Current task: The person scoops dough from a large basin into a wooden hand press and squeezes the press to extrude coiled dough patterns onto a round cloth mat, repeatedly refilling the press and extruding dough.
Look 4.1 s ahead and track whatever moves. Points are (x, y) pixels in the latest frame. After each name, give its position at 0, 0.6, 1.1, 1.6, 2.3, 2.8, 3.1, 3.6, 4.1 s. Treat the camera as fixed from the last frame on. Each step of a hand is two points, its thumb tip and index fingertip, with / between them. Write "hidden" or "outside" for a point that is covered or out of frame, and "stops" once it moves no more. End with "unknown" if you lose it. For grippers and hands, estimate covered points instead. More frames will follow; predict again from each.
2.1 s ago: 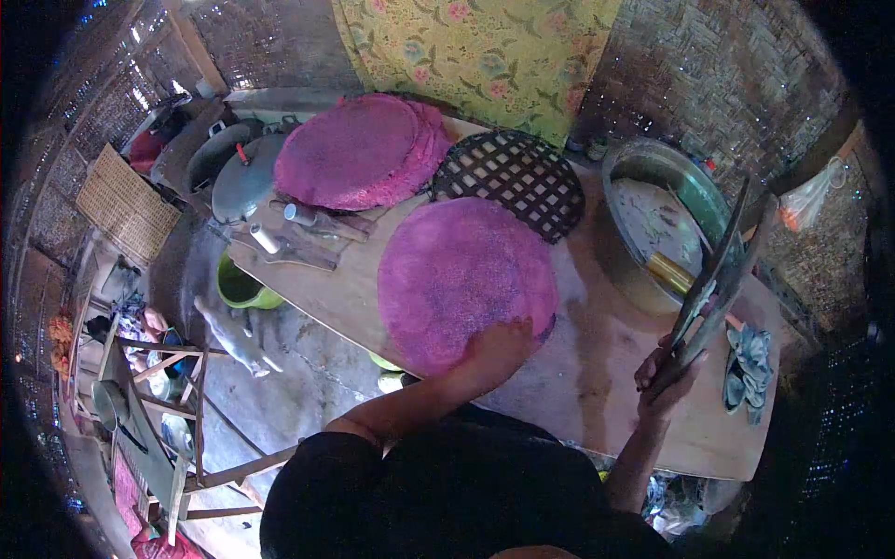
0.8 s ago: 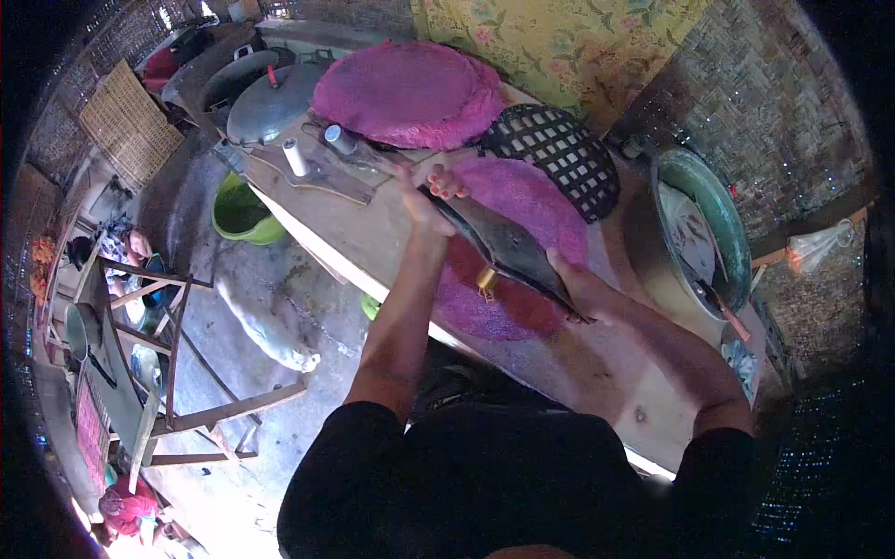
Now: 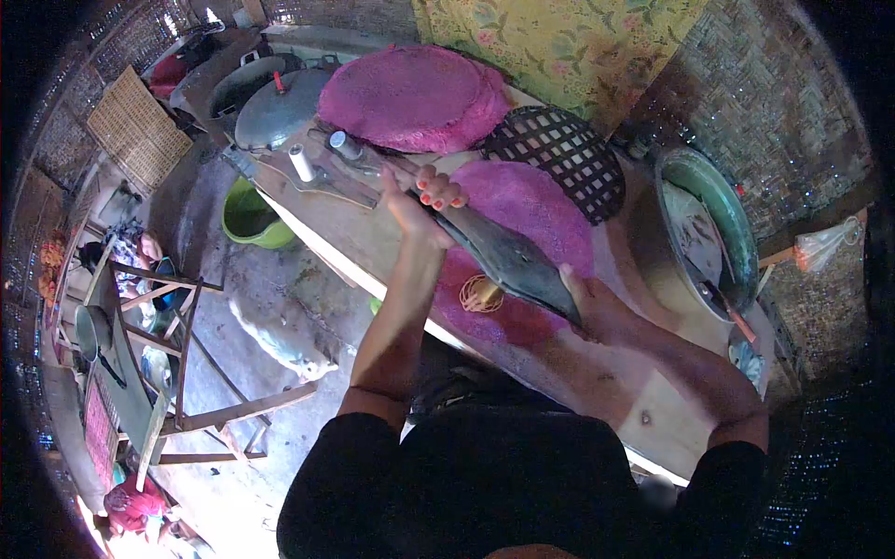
wooden press half with brass cylinder: (503, 277) (540, 261) (554, 248) (588, 246) (539, 320) (694, 301) (670, 268) (609, 204) (408, 28)
wooden press half with white plunger: (515, 257) (551, 246) (570, 235) (609, 238) (546, 291) (611, 336) (733, 284) (865, 331) (547, 124)
long-handled dough spatula: (723, 305) (723, 305) (723, 305) (723, 305) (723, 305) (723, 305) (723, 305) (723, 305) (713, 285)
left hand: (384, 166)/(419, 185) (467, 179)/(506, 199) (514, 248)/(522, 267) (498, 320)/(492, 269) (551, 344)/(550, 296) (638, 347)/(647, 324) (634, 326)/(633, 315) (627, 249)/(630, 233) (457, 49)/(455, 46)
right hand: (566, 266)/(569, 315) (601, 272)/(600, 323) (607, 267)/(601, 300) (640, 272)/(616, 309) (642, 324)/(642, 319) (702, 391)/(723, 316) (754, 295)/(800, 243) (832, 297)/(843, 291) (712, 291)/(720, 285)

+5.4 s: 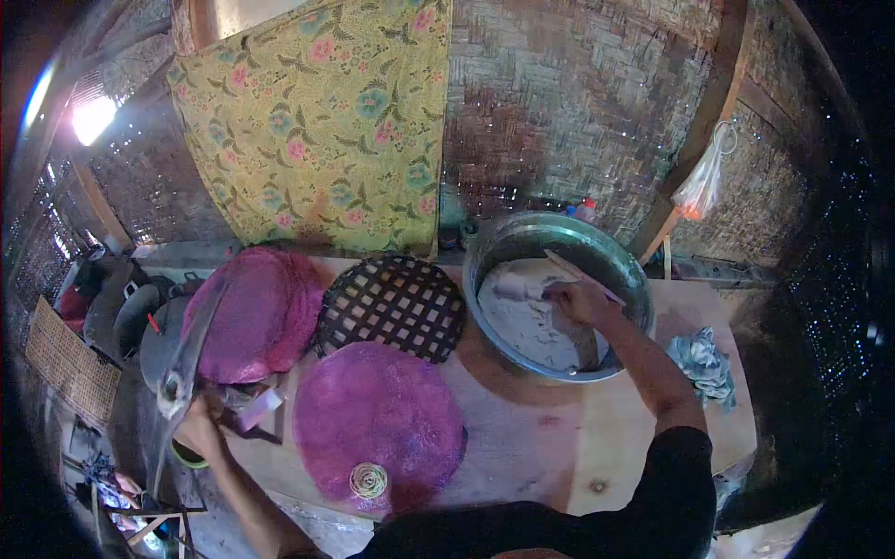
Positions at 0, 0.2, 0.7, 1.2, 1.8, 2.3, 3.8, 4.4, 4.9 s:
wooden press half with brass cylinder: (178, 384) (223, 358) (391, 381) (334, 338) (303, 346) (353, 374) (302, 351) (393, 477) (378, 480)
wooden press half with white plunger: (245, 415) (245, 415) (245, 415) (245, 415) (245, 415) hidden (451, 469) (404, 540) (392, 479)
long-handled dough spatula: (557, 293) (559, 305) (510, 356) (475, 367) (485, 343) (498, 377) (587, 338) stops
left hand: (194, 389)/(178, 384) (237, 363)/(218, 343) (396, 364)/(384, 331) (368, 368)/(362, 342) (344, 351)/(323, 332) (374, 381)/(361, 352) (326, 355)/(335, 348) (416, 503)/(419, 475) (401, 544)/(421, 504)
right hand: (556, 302)/(551, 294) (565, 317)/(556, 308) (528, 393)/(521, 376) (535, 439)/(503, 404) (524, 425)/(511, 404) (513, 447)/(491, 423) (472, 422)/(400, 428) outside/(428, 476) (491, 504)/(453, 453)

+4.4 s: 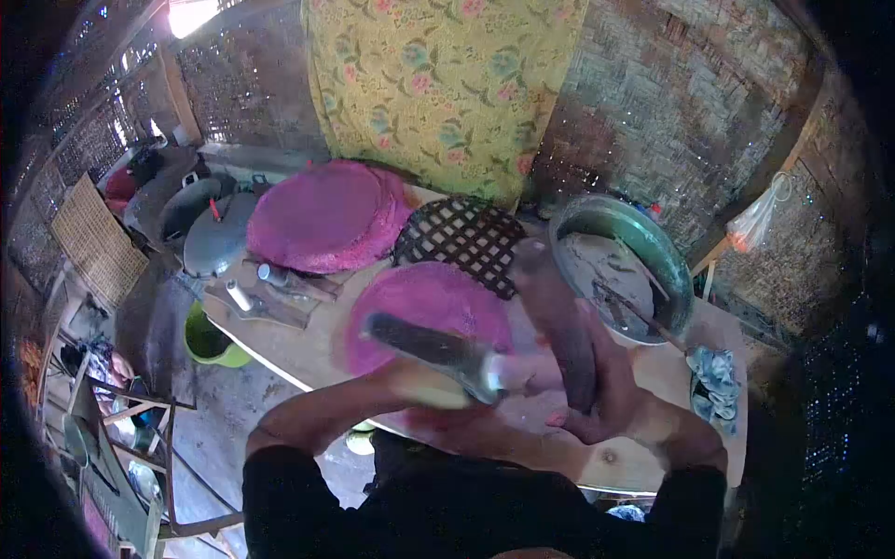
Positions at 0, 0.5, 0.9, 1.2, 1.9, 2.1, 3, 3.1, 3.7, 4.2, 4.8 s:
wooden press half with brass cylinder: (468, 366) (473, 351) (492, 353) (465, 361) (467, 350) (453, 347) (484, 350) (480, 340) (445, 336) (451, 340) (437, 339)
wooden press half with white plunger: (562, 342) (537, 312) (511, 304) (482, 336) (472, 327) (462, 326) (495, 325) (490, 315) (474, 321) (484, 325) (469, 322)
left hand: (485, 395)/(492, 371) (477, 421)/(505, 383) (439, 174)/(516, 174) (412, 262)/(441, 264) (391, 257)/(419, 256) (373, 248)/(402, 250) (399, 269)/(416, 270) (386, 269)/(403, 268) (360, 242)/(372, 248) (361, 244)/(381, 250) (350, 234)/(362, 243)
right hand: (545, 422)/(574, 303) (585, 374)/(539, 345) (569, 359)/(526, 383) (535, 364)/(510, 393) (537, 360)/(534, 390) (520, 362)/(518, 383) (503, 348)/(476, 365) (492, 353)/(471, 368) (469, 363)/(456, 363) (483, 381)/(471, 377) (468, 380)/(463, 369)

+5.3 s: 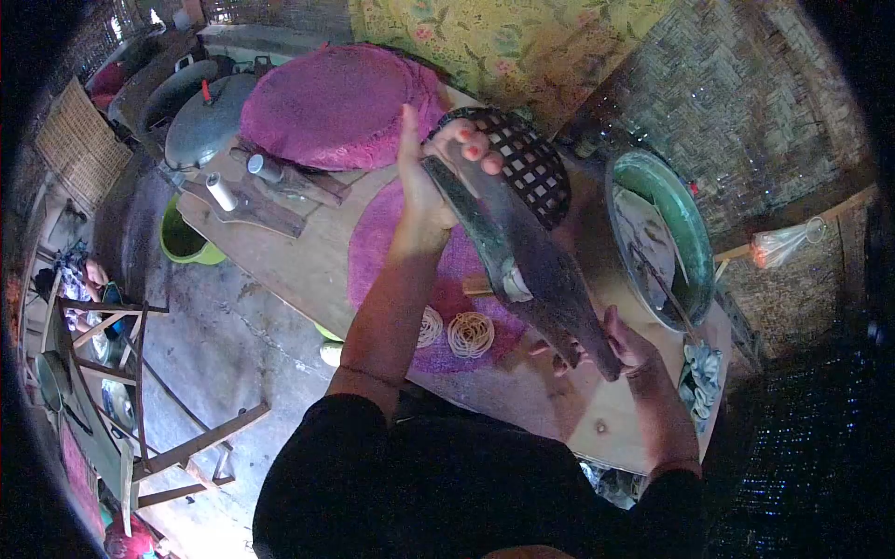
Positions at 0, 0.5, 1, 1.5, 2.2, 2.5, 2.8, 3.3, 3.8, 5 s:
wooden press half with brass cylinder: (501, 273) (547, 277) (567, 272) (567, 288) (553, 258) (529, 250) (505, 249) (486, 258) (490, 262) (471, 253)
wooden press half with white plunger: (541, 263) (563, 259) (586, 255) (582, 271) (569, 240) (550, 236) (530, 233) (501, 240) (504, 247) (479, 237)
left hand: (403, 111)/(456, 136) (476, 157)/(508, 172) (481, 143)/(517, 161) (491, 163)/(524, 179) (456, 154)/(475, 165) (428, 114)/(451, 127) (416, 118)/(458, 137) (379, 139)/(413, 150) (378, 138)/(416, 151) (331, 123)/(356, 142)
right hand: (615, 305)/(552, 321) (605, 281)/(580, 321) (627, 281)/(608, 327) (620, 301)/(602, 339) (573, 291)/(537, 290) (563, 267)/(524, 277) (568, 254)/(537, 295) (541, 247)/(538, 300) (540, 255)/(542, 298) (492, 246)/(459, 272)

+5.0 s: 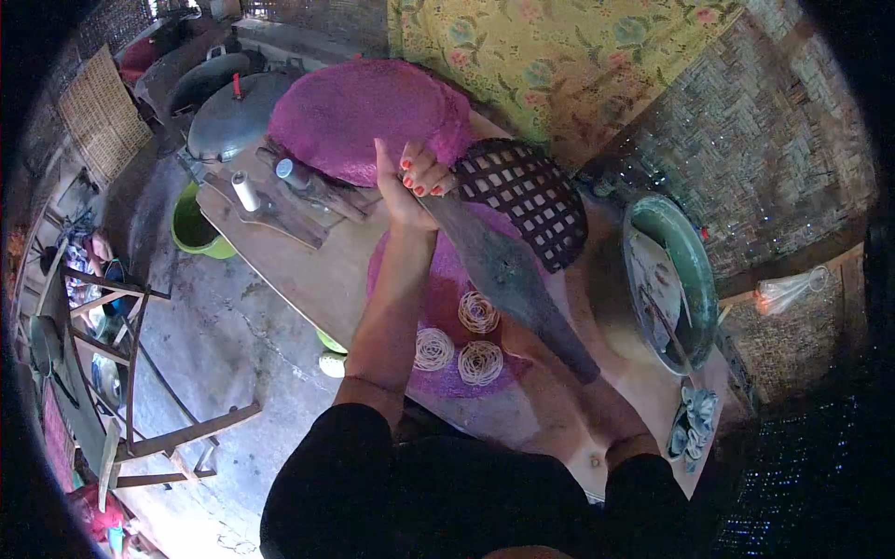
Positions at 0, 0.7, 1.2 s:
wooden press half with brass cylinder: (496, 286) (438, 271) (442, 267)
wooden press half with white plunger: (506, 273) (449, 255) (452, 252)
left hand: (373, 141)/(397, 165) (326, 175)/(359, 182) (324, 170)/(355, 177)
right hand: (515, 280)/(479, 302) (488, 262)/(493, 308) (493, 263)/(501, 286)

